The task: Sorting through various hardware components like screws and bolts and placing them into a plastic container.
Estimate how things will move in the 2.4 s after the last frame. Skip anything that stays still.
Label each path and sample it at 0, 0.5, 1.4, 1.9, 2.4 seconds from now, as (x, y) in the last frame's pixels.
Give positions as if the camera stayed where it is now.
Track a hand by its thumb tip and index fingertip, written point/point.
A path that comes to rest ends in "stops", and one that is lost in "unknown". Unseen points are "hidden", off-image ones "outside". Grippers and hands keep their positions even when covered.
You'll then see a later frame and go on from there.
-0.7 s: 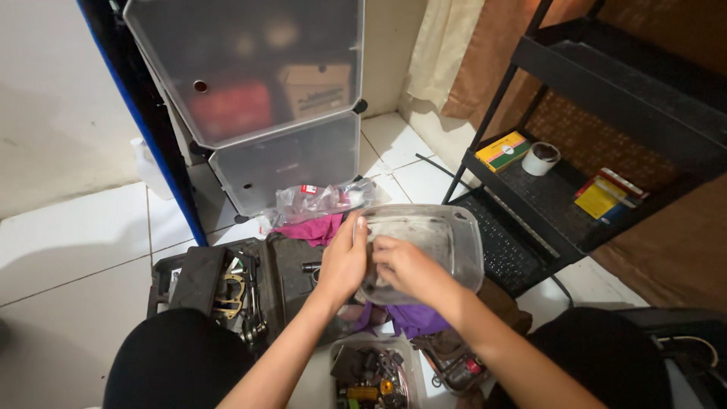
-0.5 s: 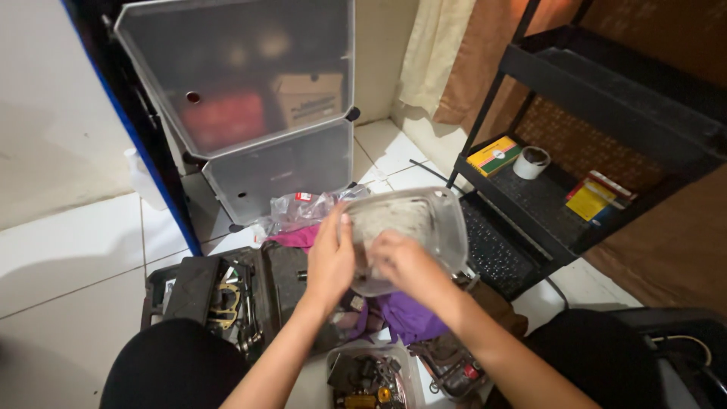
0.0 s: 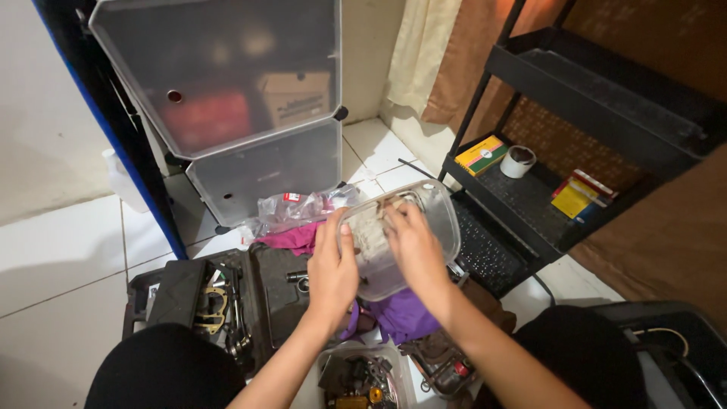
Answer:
dirty clear plastic container: (398, 237) (391, 245) (380, 232) (394, 231) (391, 241)
small dirty rag: (396, 204) (411, 212) (366, 263) (370, 272) (367, 274)
left hand: (344, 228)/(342, 211) (353, 233)/(350, 212) (327, 231)/(327, 208) (342, 233)/(340, 208) (343, 234)/(342, 213)
right hand: (388, 232)/(387, 207) (410, 221)/(414, 205) (365, 265)/(367, 257) (373, 284)/(366, 267) (368, 285)/(355, 269)

